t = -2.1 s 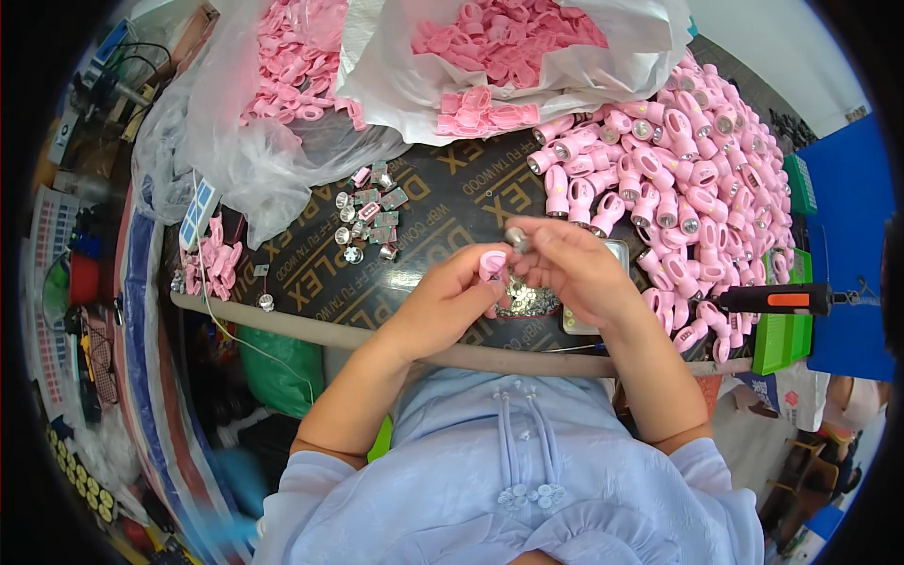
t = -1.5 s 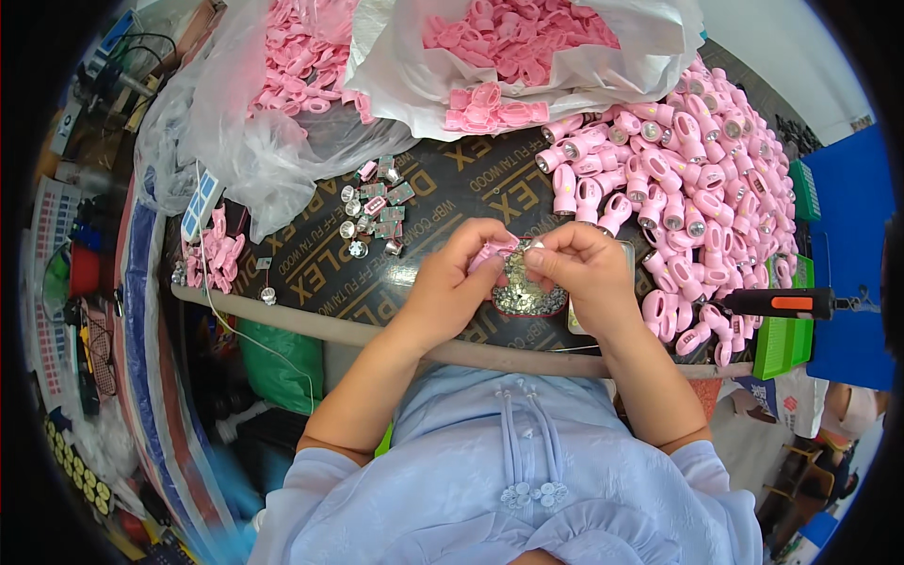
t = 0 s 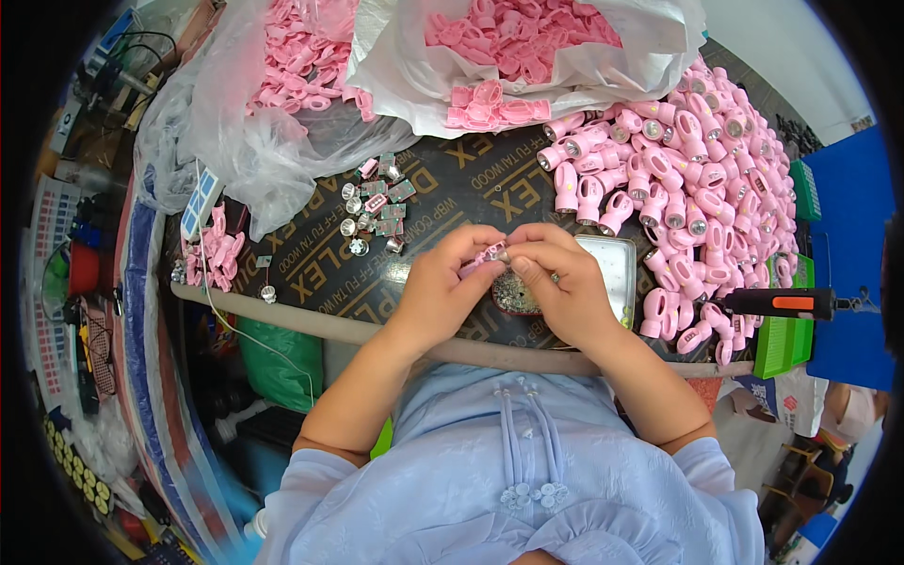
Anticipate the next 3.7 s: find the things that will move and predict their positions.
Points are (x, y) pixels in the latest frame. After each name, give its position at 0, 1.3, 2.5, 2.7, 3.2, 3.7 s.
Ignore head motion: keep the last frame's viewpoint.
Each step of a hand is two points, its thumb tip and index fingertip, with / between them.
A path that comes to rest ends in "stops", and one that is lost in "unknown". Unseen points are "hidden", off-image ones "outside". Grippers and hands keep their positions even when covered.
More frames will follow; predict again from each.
pink flashlight shell half (base): (483, 258) (462, 255) (440, 255) hidden hidden hidden
pink flashlight shell half (cover): hidden (475, 117) (457, 231) (458, 244) (458, 243) (445, 237)
LED reflector and circuit module: (496, 253) (475, 249) (461, 254) hidden hidden hidden
left hand: (496, 268)/(497, 241) (467, 273)/(464, 233) (442, 272)/(436, 218) (458, 271)/(451, 212) (456, 267)/(452, 214) (446, 264)/(437, 215)
right hand: (517, 266)/(515, 255) (495, 106)/(461, 91) (485, 246)/(471, 208) (486, 259)/(469, 223) (487, 267)/(466, 227) (547, 254)/(539, 228)

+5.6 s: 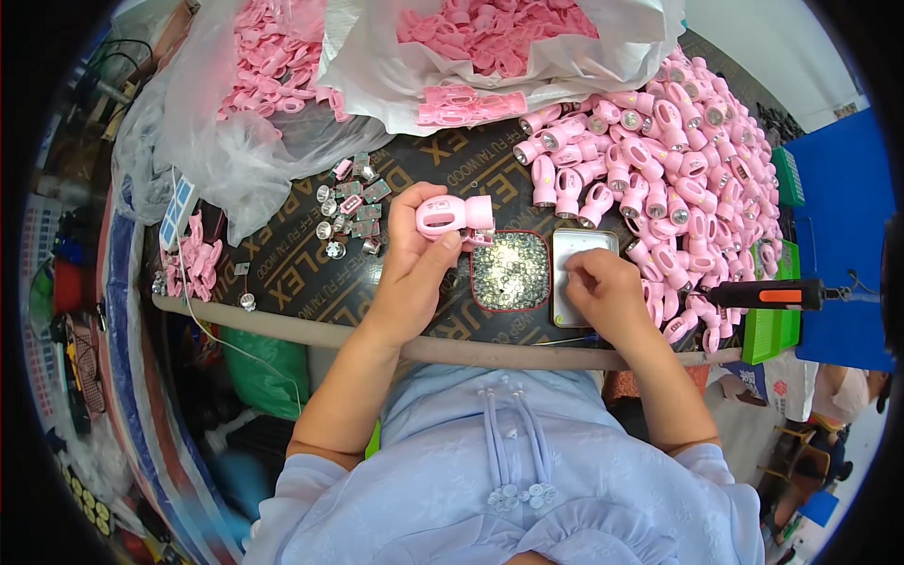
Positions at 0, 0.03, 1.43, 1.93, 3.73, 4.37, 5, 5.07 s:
pink flashlight shell half (base): (466, 239) (465, 238) (494, 233) (498, 237) (498, 249) stops
pink flashlight shell half (cover): (455, 215) (454, 214) (486, 208) (483, 209) (495, 227) (495, 234) (488, 237) (487, 237)
LED reflector and circuit module: (480, 237) (479, 237) (513, 227) (518, 232) hidden hidden hidden hidden
left hand: (452, 234)/(438, 188) (453, 234)/(439, 187) (484, 225)/(469, 186) (482, 229)/(463, 183) (475, 246)/(477, 194) (476, 255)/(478, 206) (475, 258)/(472, 213) (473, 256)/(471, 211)
right hand: (575, 277)/(573, 267) (573, 277)/(571, 266) (524, 249)/(516, 235) (531, 243)/(531, 209) (511, 262)/(510, 212) (511, 263)/(505, 214) stops

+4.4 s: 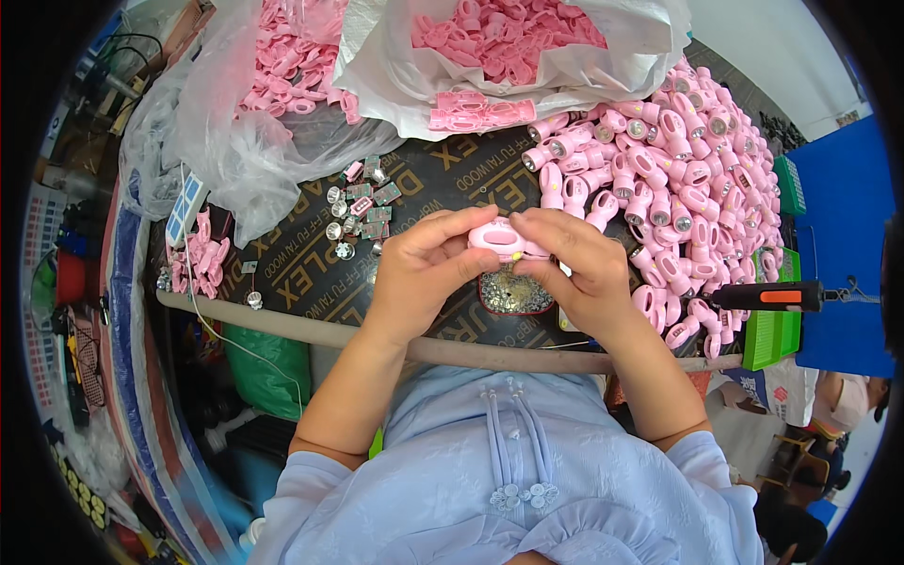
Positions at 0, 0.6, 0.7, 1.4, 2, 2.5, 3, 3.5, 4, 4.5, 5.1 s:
pink flashlight shell half (base): (514, 258) (508, 260) (508, 260) (514, 259) (525, 270) (591, 246) (579, 235) (563, 236) (572, 238) (562, 243) (543, 264)
pink flashlight shell half (cover): (506, 239) (499, 242) (498, 241) (509, 241) (528, 256) (596, 232) (582, 220) (566, 219) (574, 221) (562, 227) (545, 248)
small yellow switch button: (516, 256) (510, 257) (509, 257) (521, 255) (538, 273) (601, 250) (587, 235) (572, 233) (584, 240) (567, 243) (541, 256)
left hand: (487, 259)/(489, 211) (485, 262)/(484, 218) (484, 259)/(482, 216) (485, 253)/(490, 217) (506, 251)/(517, 232) (474, 197)/(480, 186) (512, 202)/(516, 192) (509, 225)/(523, 209) (528, 232)/(533, 205) (538, 247)/(551, 195) (528, 276)/(545, 224)
right hand: (521, 268)/(516, 220) (515, 267)/(510, 220) (516, 266)/(510, 220) (523, 267)/(521, 223) (540, 278)/(541, 241) (595, 257)/(608, 217) (581, 245)/(594, 206) (567, 247)/(579, 201) (575, 245)/(588, 204) (573, 256)/(586, 212) (551, 280)/(567, 229)

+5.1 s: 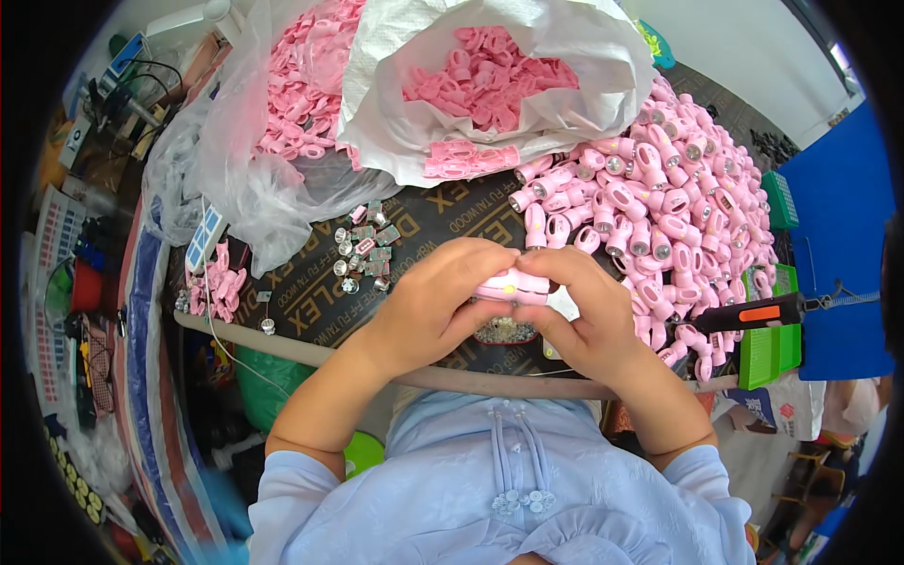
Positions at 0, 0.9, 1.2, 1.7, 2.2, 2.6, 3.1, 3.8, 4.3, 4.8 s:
pink flashlight shell half (base): (511, 295) (509, 295) (514, 303) (489, 270) (492, 269) (504, 282) (512, 284) (512, 291) (495, 300) (497, 289)
pink flashlight shell half (cover): (513, 281) (511, 279) (515, 288) (490, 254) (490, 253) (501, 261) (513, 270) (517, 273) (500, 286) (502, 273)
small yellow switch button: (510, 288) (501, 288) (502, 292) (482, 253) (492, 261) (500, 268) (509, 277) (497, 291) (489, 300) (495, 286)
left hand: (502, 307)/(511, 261) (502, 298)/(509, 251) (507, 308)/(511, 263) (494, 285)/(493, 240) (488, 267)/(496, 241) (489, 253)/(504, 285) (506, 295)/(508, 254) (502, 298)/(512, 263) (499, 300)/(503, 263) (495, 291)/(501, 252)
right hand: (520, 309)/(529, 264) (527, 311)/(529, 251) (512, 312)/(523, 269) (516, 290)/(525, 219) (524, 287)/(517, 239) (534, 296)/(523, 251) (524, 299)/(526, 249) (523, 275)/(508, 250) (505, 299)/(506, 255) (515, 287)/(512, 241)

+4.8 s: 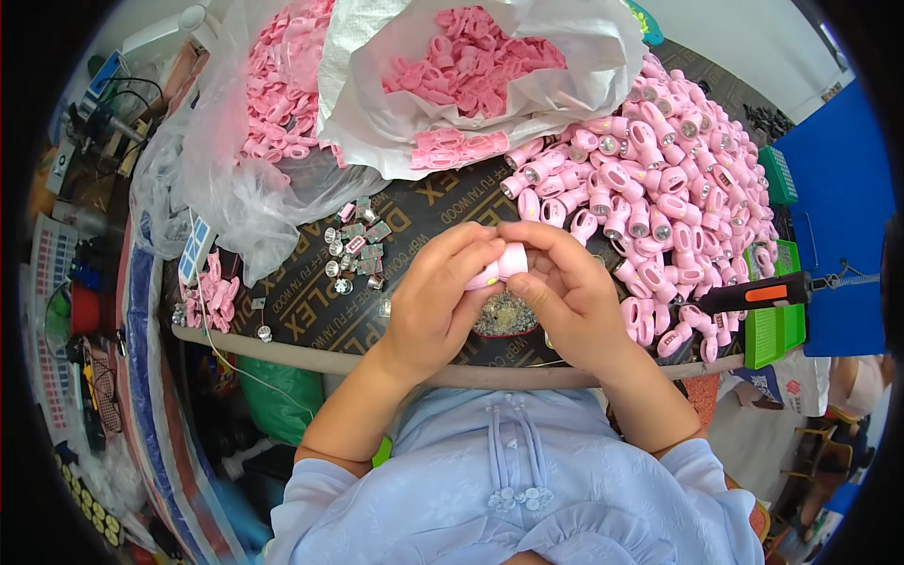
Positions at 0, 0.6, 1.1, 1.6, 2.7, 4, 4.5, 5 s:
pink flashlight shell half (base): (493, 282) (509, 295) (495, 277) (495, 263) (497, 268) (512, 272) (506, 281) (491, 273)
pink flashlight shell half (cover): (497, 266) (510, 279) (495, 265) (494, 249) (496, 252) (514, 258) (506, 269) (488, 259)
left hand: (491, 284)/(495, 245) (496, 302)/(501, 264) (494, 288)/(493, 249) (488, 271)/(491, 230) (493, 277)/(494, 221) (502, 281)/(506, 235) (501, 289)/(503, 246) (476, 275)/(482, 231)
right hand: (512, 280)/(506, 231) (508, 303)/(511, 258) (515, 289)/(518, 250) (523, 258)/(509, 233) (518, 269)/(509, 220) (522, 277)/(524, 234) (515, 284)/(519, 251) (520, 280)/(515, 229)

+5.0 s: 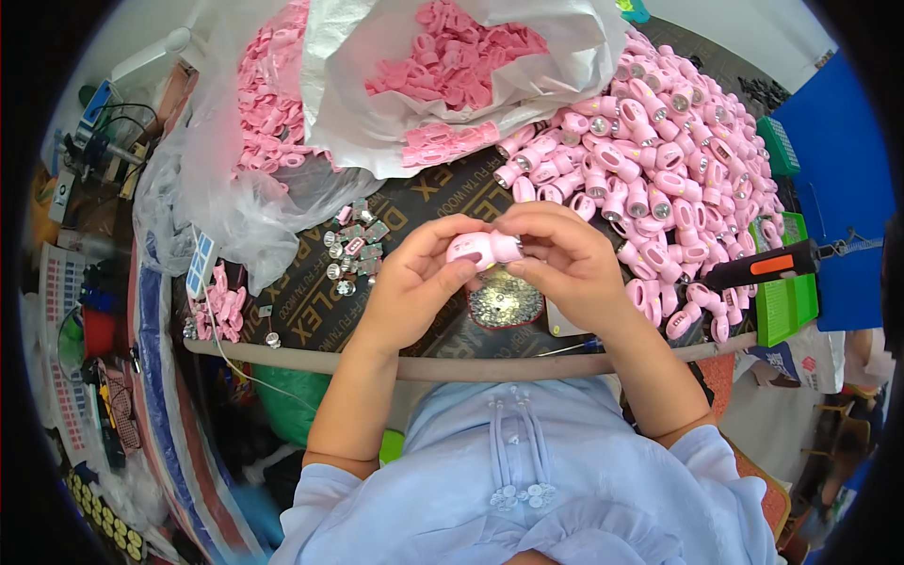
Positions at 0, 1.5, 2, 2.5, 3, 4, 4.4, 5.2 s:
pink flashlight shell half (base): (486, 263) (495, 252) (490, 249) (473, 238) (469, 233) (448, 230) (464, 246) (525, 229)
pink flashlight shell half (cover): (482, 249) (491, 235) (487, 232) (473, 218) (468, 218) (441, 215) (459, 229) (522, 206)
small yellow switch button: (475, 258) (494, 252) (486, 243) (478, 233) (471, 232) (445, 223) (462, 244) (506, 221)
small blue-handled screwdriver: (579, 346) (545, 249) (539, 244) (520, 223) (526, 220) (526, 331) (539, 344) (539, 344)
left hand: (471, 266)/(475, 221) (485, 224)/(499, 220) (482, 222)/(496, 207) (458, 208)/(483, 187) (449, 204)/(476, 191) (421, 192)/(463, 182) (439, 204)/(474, 203) (495, 234)/(494, 170)
right hand: (515, 268)/(506, 216) (592, 267)/(565, 241) (578, 265)/(551, 234) (546, 261)/(529, 221) (555, 245)/(537, 213) (541, 350)/(527, 344) (522, 281)/(522, 230) (515, 234)/(517, 170)

